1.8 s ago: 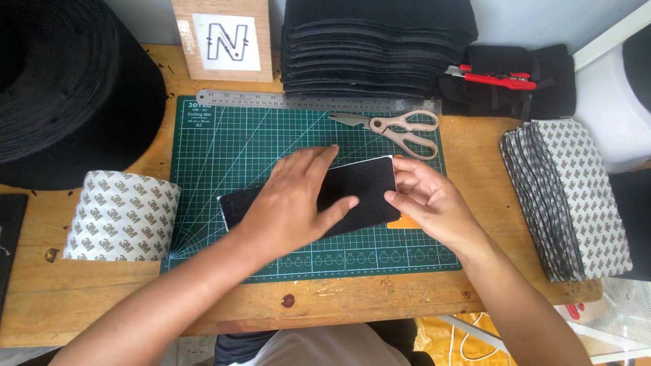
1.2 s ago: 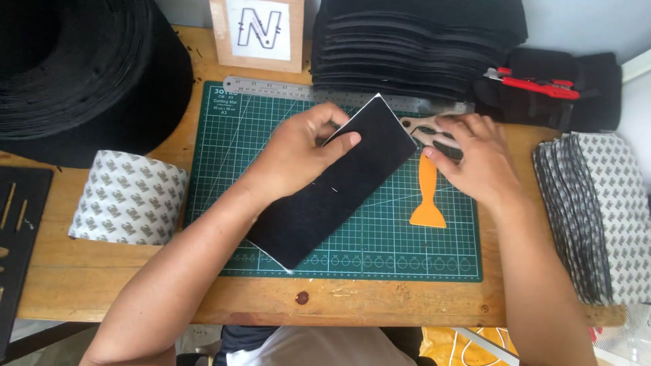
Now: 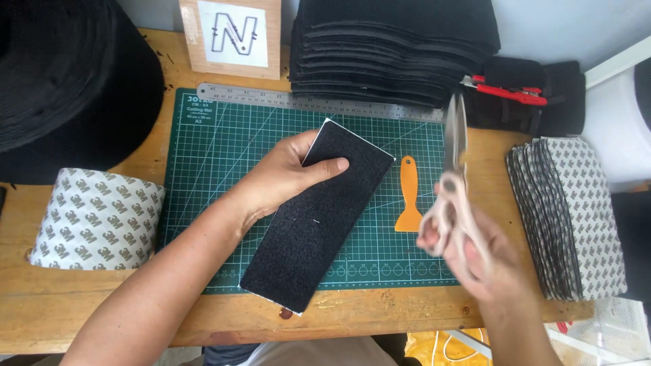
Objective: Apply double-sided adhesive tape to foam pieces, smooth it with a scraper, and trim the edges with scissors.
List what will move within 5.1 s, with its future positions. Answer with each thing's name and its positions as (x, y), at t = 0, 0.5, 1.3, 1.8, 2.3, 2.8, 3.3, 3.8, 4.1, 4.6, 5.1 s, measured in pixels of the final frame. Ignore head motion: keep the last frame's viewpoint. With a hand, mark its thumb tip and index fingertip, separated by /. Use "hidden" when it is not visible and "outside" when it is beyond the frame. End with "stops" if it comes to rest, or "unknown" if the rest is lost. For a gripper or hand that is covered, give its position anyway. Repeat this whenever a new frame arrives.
black foam piece with tape backing: (317, 216) (323, 225) (323, 228) (324, 229) (323, 229) (323, 230) (323, 230) (324, 234) (326, 243) (325, 243) (328, 253)
beige-handled scissors: (453, 189) (426, 210) (415, 214) (411, 211) (409, 210) (409, 211) (420, 213) (428, 210) (458, 191) (471, 176) (425, 171)
left hand: (345, 165)/(347, 156) (354, 174)/(359, 165) (356, 178)/(364, 171) (358, 179)/(366, 174) (358, 180)/(367, 173) (358, 181)/(366, 175) (358, 181)/(366, 176) (360, 187)/(368, 178) (364, 202)/(375, 185) (364, 202)/(375, 187) (367, 209)/(382, 194)
right hand: (464, 246)/(436, 194) (445, 249)/(408, 216) (422, 266)/(400, 217) (419, 261)/(398, 214) (417, 257)/(398, 214) (411, 256)/(399, 219) (429, 257)/(400, 217) (427, 255)/(407, 218) (422, 232)/(432, 191) (433, 218)/(446, 175) (398, 216)/(413, 181)

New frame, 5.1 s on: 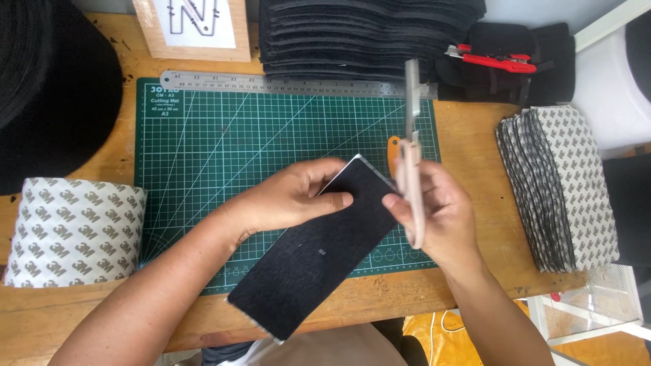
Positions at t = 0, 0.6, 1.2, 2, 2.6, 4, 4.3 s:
black foam piece with tape backing: (313, 247) (337, 195) (264, 182) (261, 181) (262, 179) (266, 180) (288, 187)
beige-handled scissors: (410, 155) (443, 172) (413, 223) (401, 246) (397, 244) (417, 225) (398, 207)
left hand: (352, 199)/(367, 182) (330, 183)/(334, 157) (358, 205)/(343, 201) (363, 207)/(332, 204) (364, 206)/(331, 205) (358, 215)/(340, 212) (364, 229)/(367, 212)
right hand: (385, 203)/(399, 166) (414, 217)/(428, 193) (411, 274)/(400, 227) (403, 291)/(395, 254) (398, 288)/(390, 253) (409, 267)/(406, 228) (375, 249)/(387, 209)

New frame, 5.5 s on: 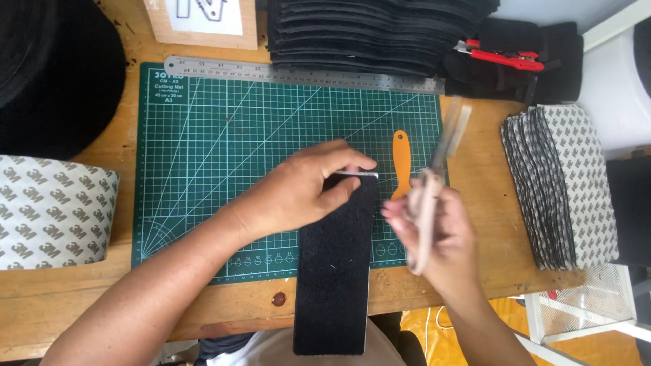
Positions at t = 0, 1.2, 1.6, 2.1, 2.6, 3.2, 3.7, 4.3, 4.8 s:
black foam piece with tape backing: (335, 260) (328, 239) (327, 239) (326, 238) (326, 237) (324, 239) (322, 247) (320, 233) (262, 180)
beige-handled scissors: (430, 183) (415, 207) (415, 207) (409, 205) (408, 205) (421, 207) (447, 194) (443, 178) (416, 223)
left hand: (356, 186)/(375, 168) (360, 181)/(364, 182) (360, 179)/(364, 181) (359, 179)/(364, 182) (357, 178)/(364, 178) (359, 180)/(364, 181) (356, 194)/(363, 188) (348, 180)/(352, 177) (372, 184)/(356, 177)
right hand: (396, 225)/(412, 187) (412, 249)/(407, 216) (415, 252)/(409, 211) (408, 251)/(411, 216) (408, 246)/(410, 219) (425, 248)/(404, 216) (429, 237)/(427, 194) (405, 219)/(425, 186) (419, 269)/(397, 227)

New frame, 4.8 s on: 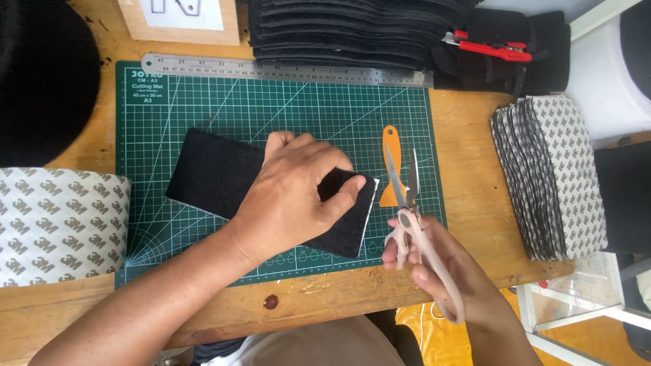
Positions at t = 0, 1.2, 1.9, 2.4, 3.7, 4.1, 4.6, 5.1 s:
beige-handled scissors: (409, 222) (394, 220) (392, 219) (391, 216) (392, 220) (390, 219) (397, 213) (409, 199)
left hand: (363, 184)/(346, 177) (372, 192)/(352, 193) (372, 192)/(353, 188) (369, 189)/(351, 190) (369, 190)/(351, 191) (369, 189)/(350, 190) (366, 189)/(347, 190) (355, 184)/(353, 149)
right hand: (413, 269)/(390, 226) (398, 269)/(387, 236) (394, 268)/(391, 230) (390, 261)/(391, 228) (391, 266)/(389, 231) (391, 264)/(387, 234) (394, 254)/(388, 228) (431, 242)/(383, 208)

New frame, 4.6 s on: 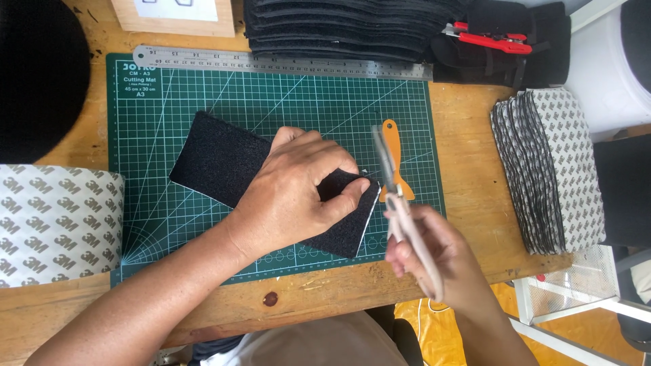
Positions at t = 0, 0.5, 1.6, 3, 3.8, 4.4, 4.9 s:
beige-handled scissors: (397, 208) (409, 196) (378, 157) (384, 162) (381, 165) (425, 143) (439, 139)
left hand: (366, 184)/(347, 185) (354, 179)/(351, 143) (353, 163)/(361, 158) (354, 167)/(357, 161) (353, 165)/(358, 160) (342, 156)/(347, 150) (368, 180)/(370, 170)
right hand: (394, 250)/(387, 223) (433, 237)/(383, 203) (392, 159)/(395, 133) (403, 173)/(404, 137) (395, 172)/(399, 141) (412, 176)/(441, 114) (415, 169)/(450, 115)

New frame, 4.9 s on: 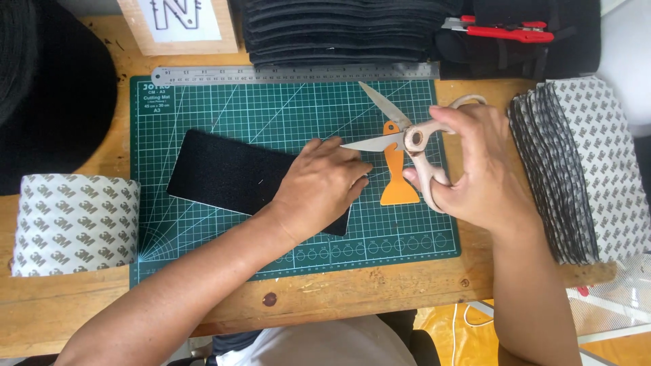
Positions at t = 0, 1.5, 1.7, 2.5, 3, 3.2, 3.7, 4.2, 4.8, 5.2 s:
beige-handled scissors: (417, 138) (425, 146) (424, 147) (419, 156) (400, 159) stops
left hand: (365, 183)/(367, 172) (345, 251)/(342, 250) (336, 235)/(333, 230) (330, 230)/(328, 221) (330, 226)/(328, 202) (335, 232)/(331, 205) (337, 261)/(351, 205) (343, 276)/(350, 206) (342, 262)/(339, 201) (344, 257)/(337, 200)
right hand: (407, 171)/(434, 113) (420, 185)/(453, 143) (421, 192)/(465, 165) (440, 202)/(456, 197) (377, 217)/(379, 199) (350, 237)/(347, 215) (341, 266)/(336, 250) (353, 269)/(343, 264) (355, 254)/(344, 245) (352, 261)/(344, 247)

